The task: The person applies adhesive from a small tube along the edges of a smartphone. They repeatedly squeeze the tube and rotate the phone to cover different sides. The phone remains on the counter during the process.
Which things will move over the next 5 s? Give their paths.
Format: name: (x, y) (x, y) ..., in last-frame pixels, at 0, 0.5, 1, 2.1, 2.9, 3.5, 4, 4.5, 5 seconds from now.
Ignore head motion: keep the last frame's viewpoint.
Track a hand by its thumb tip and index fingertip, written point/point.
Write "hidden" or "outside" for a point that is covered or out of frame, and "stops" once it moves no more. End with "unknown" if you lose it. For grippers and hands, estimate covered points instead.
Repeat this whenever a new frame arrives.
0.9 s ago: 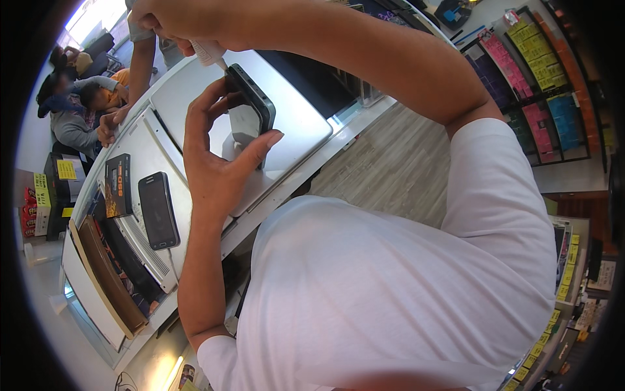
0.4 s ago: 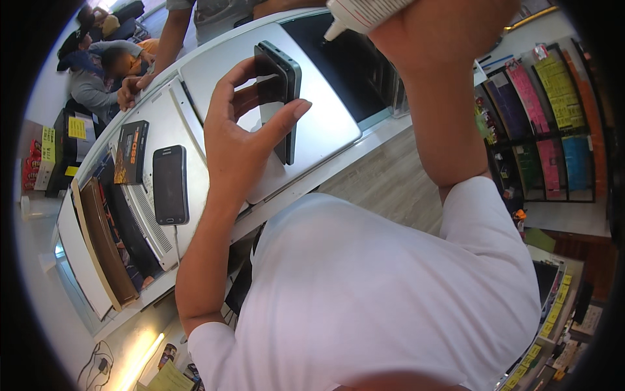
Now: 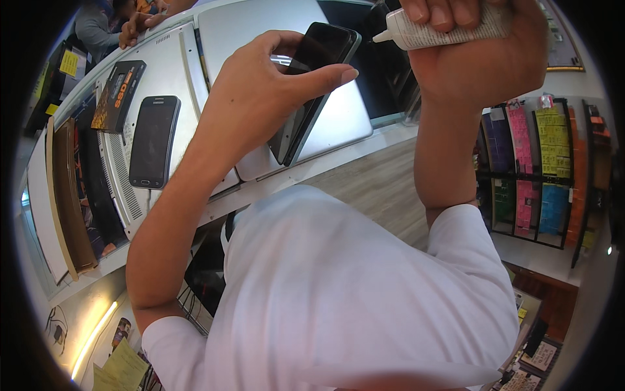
black smartphone with green frame: (312, 90) (312, 96) (314, 97) (302, 95) (307, 91) (309, 87) (308, 89) (305, 67) (307, 100)
white adhesive tube: (444, 26) (390, 23) (363, 31) (354, 62) (367, 63) (395, 41) (325, 40) (464, 12) (411, 82)
left hand: (348, 83)/(298, 51) (347, 77)/(300, 63) (348, 81)/(305, 68) (328, 79)/(286, 52) (327, 111)/(291, 82) (328, 106)/(287, 78) (329, 108)/(288, 81) (309, 113)/(280, 42) (292, 131)/(309, 59)

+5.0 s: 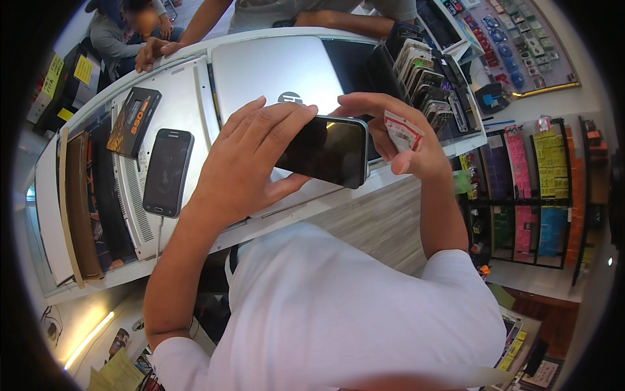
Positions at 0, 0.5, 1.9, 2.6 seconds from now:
white adhesive tube: (403, 135) (377, 177) (375, 184) (435, 128)
left hand: (296, 173)/(314, 111) (294, 164)/(330, 138) (285, 162)/(317, 144) (281, 154)/(318, 139)
right hand: (407, 177)/(343, 97) (348, 152)/(338, 184) (347, 165)/(327, 191) (456, 89)/(390, 85)

